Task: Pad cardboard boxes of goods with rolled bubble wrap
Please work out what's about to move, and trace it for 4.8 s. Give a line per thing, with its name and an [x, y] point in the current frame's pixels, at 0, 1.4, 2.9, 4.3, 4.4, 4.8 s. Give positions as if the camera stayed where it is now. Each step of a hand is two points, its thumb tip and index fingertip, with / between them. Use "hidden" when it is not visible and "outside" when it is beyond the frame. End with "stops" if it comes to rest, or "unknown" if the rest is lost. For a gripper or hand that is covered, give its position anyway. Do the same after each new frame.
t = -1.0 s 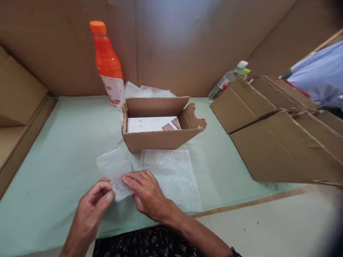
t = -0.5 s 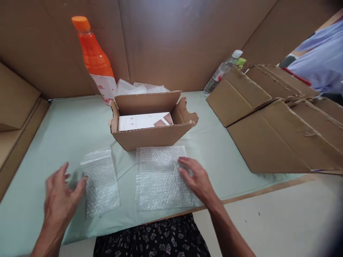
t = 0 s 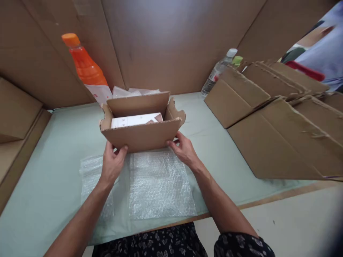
cardboard box holding a white carton: [143, 125] [147, 111] stops
wide bubble wrap sheet: [160, 184] [146, 177] [143, 172] [127, 177] [127, 177] [147, 181]
left hand: [127, 142]/[121, 135] [142, 155]/[145, 148] [141, 180]/[141, 167] [120, 171]/[114, 157] [119, 170]/[114, 157] [146, 190]/[151, 180]
right hand: [167, 138]/[166, 129] [169, 193]/[170, 174] [161, 176]/[163, 177] [141, 178]/[137, 166] [142, 178]/[137, 166] [161, 180]/[159, 171]

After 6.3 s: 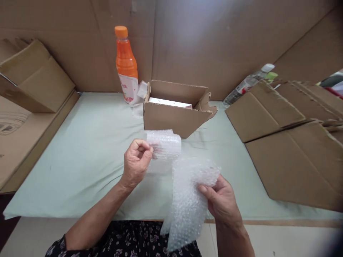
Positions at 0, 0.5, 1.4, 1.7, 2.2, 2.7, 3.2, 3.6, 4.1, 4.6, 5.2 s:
wide bubble wrap sheet: [189, 198] [166, 183] [167, 186] [167, 187] [165, 185] [166, 170] [166, 166] [165, 167] [164, 165] [166, 166] [169, 163]
left hand: [151, 146]/[146, 148] [148, 160]/[147, 148] [155, 174]/[166, 172] [156, 173]/[165, 172] [155, 173]/[165, 172] [158, 175]/[157, 158] [156, 168]/[158, 155] [155, 171]/[159, 160] [160, 187]/[166, 177] [160, 172]/[164, 162] [162, 159]/[163, 158]
right hand: [199, 182]/[195, 173] [173, 167]/[178, 167] [173, 165]/[176, 160] [175, 161]/[174, 155] [190, 199]/[173, 190] [177, 174]/[175, 174] [178, 185]/[172, 179] [171, 184]/[167, 184] [172, 180]/[168, 183] [174, 173]/[170, 167] [176, 163]/[174, 165]

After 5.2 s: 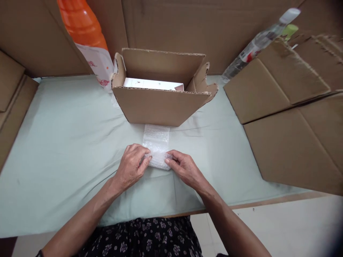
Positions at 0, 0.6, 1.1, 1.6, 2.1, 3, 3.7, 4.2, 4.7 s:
cardboard box holding a white carton: [161, 90] [161, 90] [161, 90] [161, 90] [161, 90] [163, 95] [164, 95] [164, 95] [157, 99]
narrow bubble wrap pouch: [157, 146] [153, 143] [143, 162] [150, 173] [156, 180] [212, 78] [198, 87] [194, 91] [285, 98]
left hand: [149, 156]/[151, 155] [147, 146]/[145, 136] [144, 173]/[146, 163] [151, 183]/[143, 157] [149, 193]/[154, 188] [140, 92]/[147, 86] [140, 94]/[144, 81] [141, 97]/[139, 75] [138, 112]/[127, 97]
right hand: [166, 159]/[164, 160] [160, 158]/[154, 150] [150, 173]/[145, 163] [148, 182]/[152, 164] [157, 196]/[154, 167] [217, 66]/[228, 66] [197, 87]/[208, 90] [207, 75]/[214, 86] [185, 113]/[188, 108]

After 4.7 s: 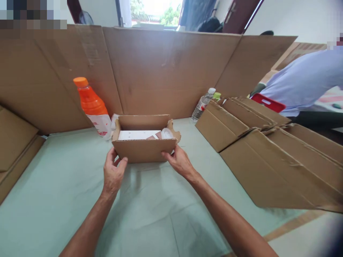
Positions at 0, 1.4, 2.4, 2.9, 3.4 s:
cardboard box holding a white carton: [145, 141] [216, 132] [204, 127] stops
cardboard box holding snack bags: [14, 137] [14, 137] [14, 137] [14, 137] outside
left hand: [129, 156]/[121, 144] [192, 146]/[191, 139] [190, 231]/[190, 205] outside outside

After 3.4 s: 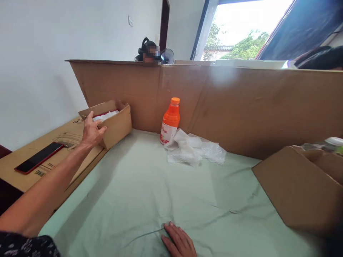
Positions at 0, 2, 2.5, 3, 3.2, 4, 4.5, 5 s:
cardboard box holding snack bags: [110, 124] [150, 180] [152, 185] [152, 176] [162, 178] [183, 163] stops
long bubble wrap pouch: hidden hidden hidden [222, 195] [222, 195] [231, 205] outside outside
narrow bubble wrap pouch: hidden hidden hidden [220, 192] [220, 192] [240, 203] outside outside
folded bubble wrap piece: hidden [225, 195] [234, 199] stops
left hand: [108, 124]/[104, 127] [143, 201]/[134, 191] [141, 206]/[137, 207] [145, 202]/[135, 190] [149, 200]/[138, 186] [164, 217]/[155, 200] outside/[190, 228] outside/[186, 234]

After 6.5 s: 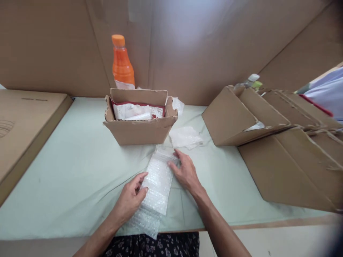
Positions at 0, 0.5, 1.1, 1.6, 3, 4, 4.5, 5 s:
long bubble wrap pouch: [145, 220] [150, 214] [150, 214] [150, 214] [150, 214] [156, 214] [153, 215] [158, 186]
narrow bubble wrap pouch: [159, 181] [159, 174] [163, 168] [163, 168] [163, 168] [160, 174] [158, 177] [162, 169]
left hand: [148, 187]/[149, 174] [146, 184]/[152, 173] [150, 194]/[157, 178] [147, 180]/[152, 170] [146, 178]/[149, 171] [155, 193]/[161, 188] [142, 206]/[152, 199] [147, 207]/[149, 183]
right hand: [171, 162]/[172, 151] [175, 155]/[173, 146] [171, 152]/[170, 146] [152, 115]/[143, 110] [189, 137]/[184, 136] [167, 170]/[162, 162] [173, 226]/[160, 211] [170, 188]/[164, 188]

